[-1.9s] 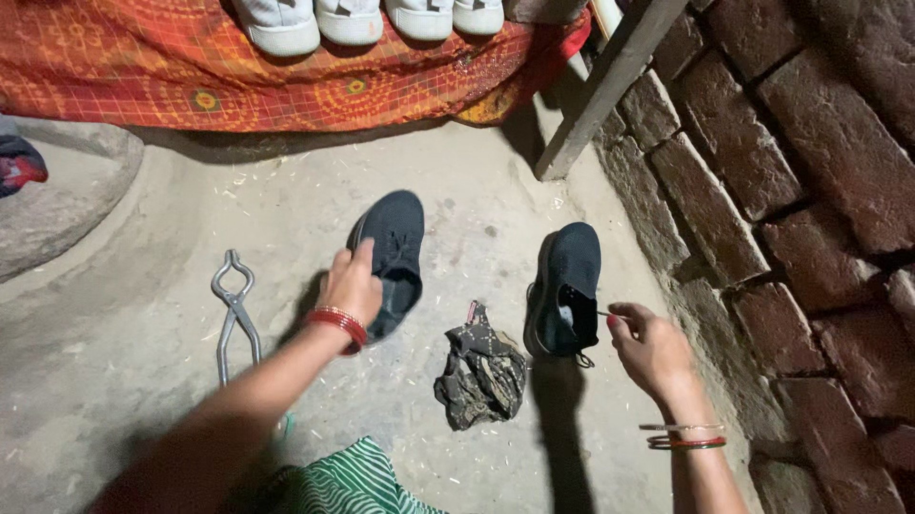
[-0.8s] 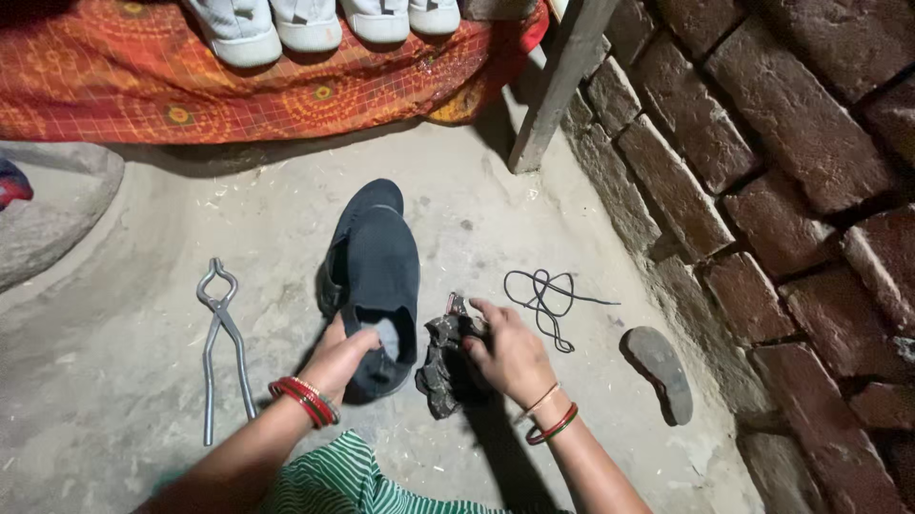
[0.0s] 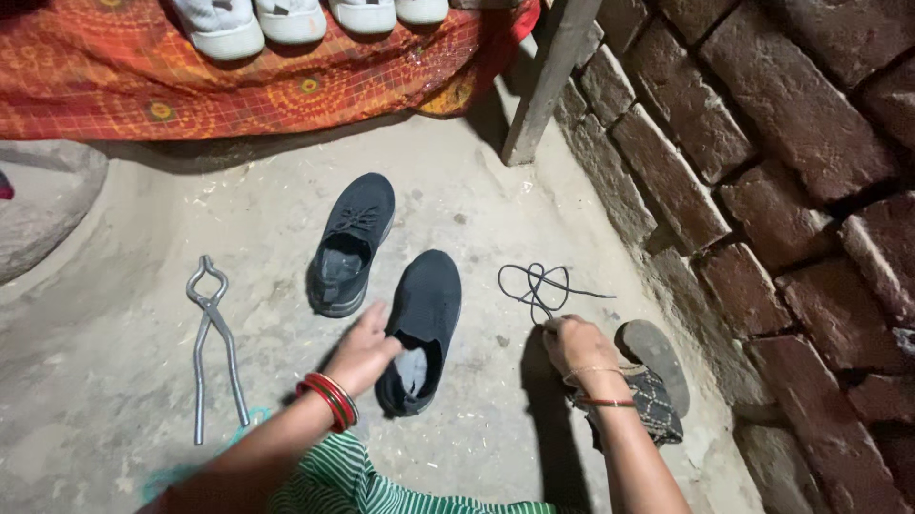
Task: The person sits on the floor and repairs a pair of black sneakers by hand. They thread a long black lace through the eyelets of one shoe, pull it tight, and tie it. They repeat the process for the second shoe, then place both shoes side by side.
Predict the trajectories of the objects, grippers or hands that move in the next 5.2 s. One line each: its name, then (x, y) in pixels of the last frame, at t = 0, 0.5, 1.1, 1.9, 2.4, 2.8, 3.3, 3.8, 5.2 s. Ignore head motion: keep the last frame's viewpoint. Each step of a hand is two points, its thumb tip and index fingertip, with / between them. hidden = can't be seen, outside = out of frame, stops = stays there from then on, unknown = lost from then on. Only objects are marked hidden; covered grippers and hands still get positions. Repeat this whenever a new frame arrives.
black knit sneaker without tied laces: (420, 330) (432, 346) (432, 346) (432, 346) (432, 346) (432, 346) (432, 346) (429, 351) (407, 357)
long black shoelace: (539, 288) (543, 300) (551, 310) (463, 249) (437, 239) (435, 261) (509, 266) (502, 272) (469, 261)
left hand: (396, 343)/(383, 301) (450, 298)/(475, 261) (471, 297)/(497, 255) (267, 229)/(269, 233) (107, 216)/(92, 215) (80, 194)/(78, 216) (360, 263)/(373, 272) (397, 334)/(401, 339) (376, 317)/(390, 289)
right hand: (544, 337)/(547, 329) (550, 336)/(549, 326) (482, 296)/(483, 296) (630, 249)/(617, 239) (745, 255)/(742, 238) (760, 291)/(781, 272) (524, 292)/(539, 271) (429, 385)/(458, 345) (505, 300)/(504, 290)

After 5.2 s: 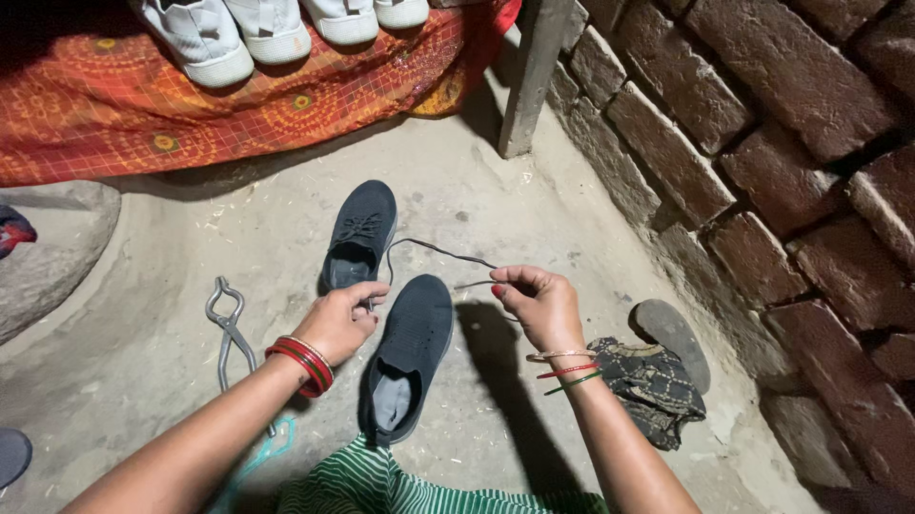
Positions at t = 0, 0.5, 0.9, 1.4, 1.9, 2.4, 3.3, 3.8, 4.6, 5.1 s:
long black shoelace: (440, 251) (440, 251) (466, 259) (458, 257) (476, 262) (470, 269) (467, 271) (447, 288) (471, 267) (474, 267)
left hand: (373, 318)/(385, 290) (386, 373)/(391, 312) (373, 339)/(410, 328) (402, 310)/(421, 293) (398, 327)/(404, 315) (371, 342)/(370, 341) (372, 342)/(362, 335) (385, 356)/(366, 340) (411, 367)/(403, 347) (410, 368)/(402, 345)
right hand: (498, 290)/(496, 280) (513, 276)/(510, 277) (575, 245)/(564, 239) (537, 258)/(523, 251) (732, 219)/(740, 196) (720, 215)/(726, 206) (547, 258)/(548, 249) (479, 311)/(476, 301) (440, 354)/(439, 344) (440, 356)/(436, 347)

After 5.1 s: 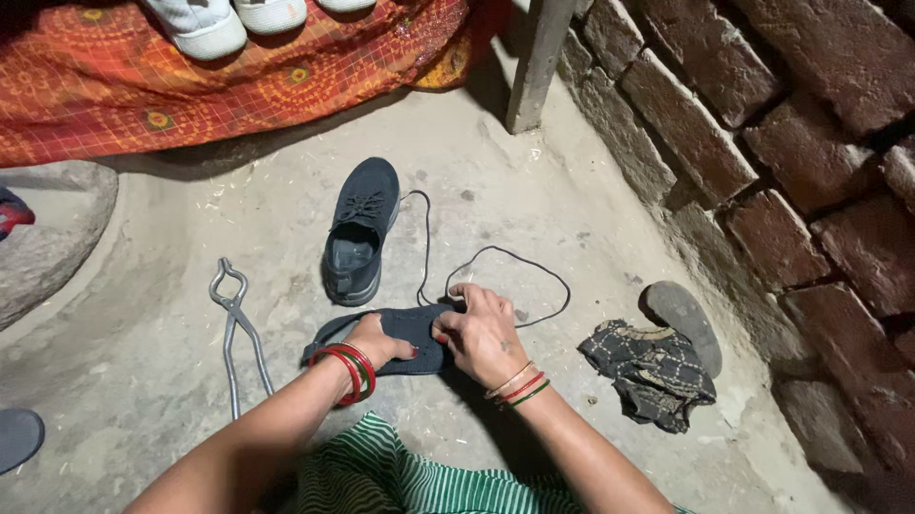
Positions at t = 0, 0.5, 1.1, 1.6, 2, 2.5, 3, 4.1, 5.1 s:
black knit sneaker without tied laces: (405, 338) (403, 339) (400, 339) (401, 339) (404, 339) (404, 339) (403, 340) (397, 344) (406, 358)
long black shoelace: (479, 250) (479, 251) (480, 251) (479, 249) (481, 250) (479, 251) (478, 250) (479, 254) (442, 300)
left hand: (414, 352)/(405, 329) (413, 355)/(410, 333) (412, 354)/(409, 331) (411, 360)/(399, 333) (409, 356)/(401, 331) (417, 362)/(400, 337) (415, 358)/(395, 335) (394, 336)/(392, 327) (401, 347)/(389, 323)
right hand: (444, 339)/(441, 331) (446, 345)/(434, 334) (440, 345)/(430, 335) (432, 343)/(431, 334) (435, 347)/(433, 339) (436, 345)/(437, 338) (435, 345)/(434, 336) (430, 373)/(419, 358) (452, 466)/(436, 448)

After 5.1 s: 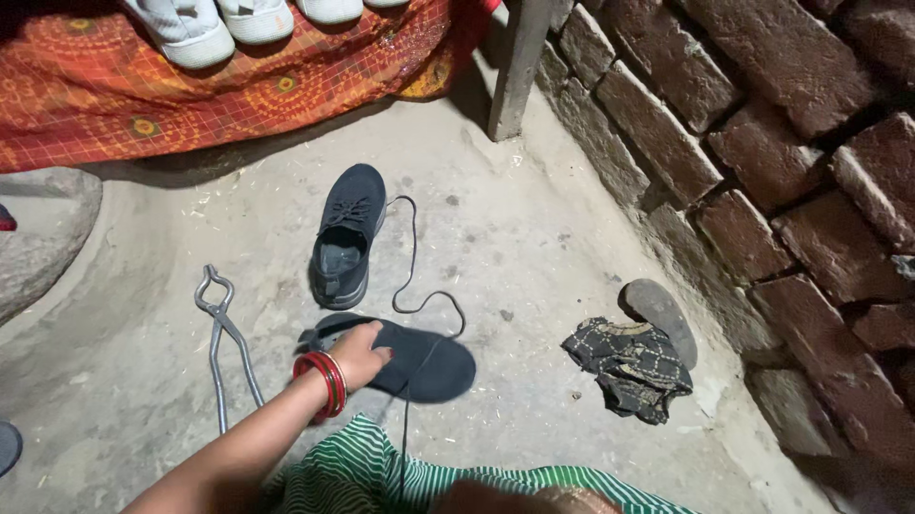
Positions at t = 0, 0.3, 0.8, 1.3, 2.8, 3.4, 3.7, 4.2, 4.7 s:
black knit sneaker without tied laces: (396, 360) (399, 362) (396, 361) (397, 363) (384, 341) (384, 342) (389, 350) (390, 360) (393, 362)
long black shoelace: (427, 297) (451, 302) (442, 296) (432, 303) (551, 309) (472, 289) (490, 294) stops
left hand: (391, 349)/(379, 325) (387, 328)/(375, 324) (375, 323)/(385, 313) (369, 333)/(382, 322) (349, 342)/(368, 298) (351, 344)/(380, 316) (354, 350)/(385, 320) (360, 362)/(392, 334) (365, 362)/(394, 336)
right hand: (439, 456)/(424, 439) (542, 263)/(530, 259) (542, 269)/(541, 248) (460, 314)/(470, 314) outside/(912, 238) (471, 247)/(462, 239) (418, 316)/(420, 313) (418, 320)/(428, 324) (416, 332)/(420, 325)

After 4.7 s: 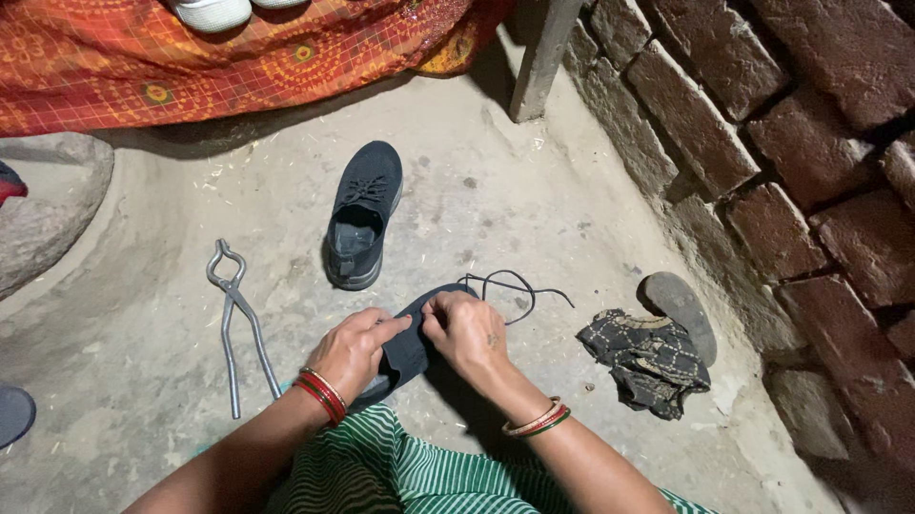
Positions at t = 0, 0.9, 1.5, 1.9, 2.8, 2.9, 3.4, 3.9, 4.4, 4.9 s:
black knit sneaker without tied laces: (405, 347) (401, 350) (418, 373) (416, 369) (404, 357) (405, 358) (410, 357) (409, 354) (428, 360) (425, 325)
long black shoelace: (505, 284) (504, 286) (515, 295) (511, 300) (549, 305) (550, 306) (546, 309) (530, 316) (571, 302) (565, 307)
left hand: (376, 346)/(407, 321) (368, 345)/(401, 314) (390, 357)/(415, 339) (389, 348)/(412, 342) (380, 331)/(410, 326) (378, 332)/(408, 327) (378, 328)/(411, 312) (400, 342)/(388, 331) (413, 338)/(425, 332) (394, 337)/(381, 317)
right hand: (429, 317)/(433, 311) (428, 322)/(430, 315) (429, 329)/(430, 328) (438, 303)/(437, 310) outside/(896, 212) outside/(909, 223) (888, 214)/(890, 209) (587, 235)/(583, 219) (487, 361)/(467, 320) (464, 376)/(468, 347)

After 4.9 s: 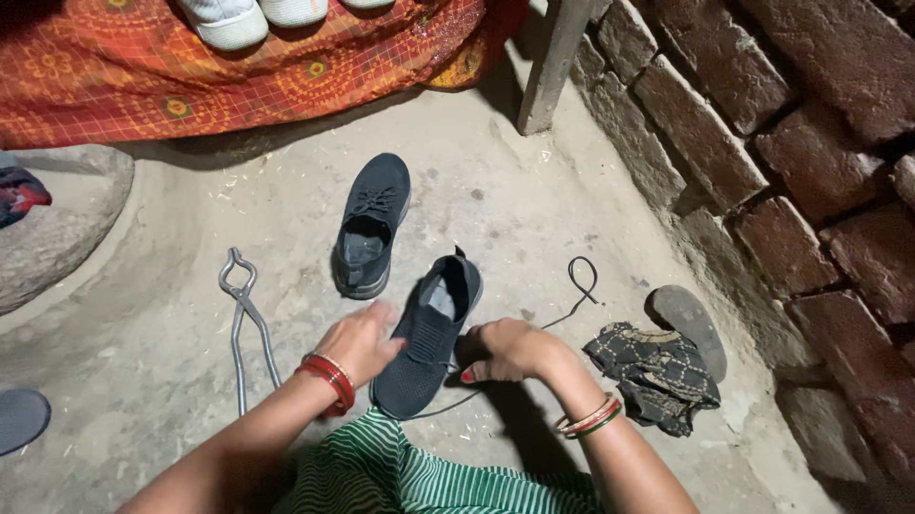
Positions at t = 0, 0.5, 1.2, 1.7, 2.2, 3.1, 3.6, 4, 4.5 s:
long black shoelace: (569, 314) (564, 314) (494, 324) (493, 334) (498, 328) (429, 354) (414, 347) (412, 348) (408, 343)
left hand: (400, 343)/(387, 323) (387, 316)/(387, 326) (189, 184)/(210, 207) (100, 153)/(132, 191) (79, 165)/(107, 209) (323, 274)/(337, 249) (367, 330)/(382, 300) (387, 338)/(381, 333) (365, 335)/(364, 325)
right hand: (469, 381)/(472, 353) (466, 333)/(470, 330) (710, 200)/(695, 194) (910, 194)/(903, 187) outside/(910, 216) (458, 297)/(457, 299) (439, 326)/(439, 298) (435, 324)/(446, 320) (439, 323)/(441, 306)

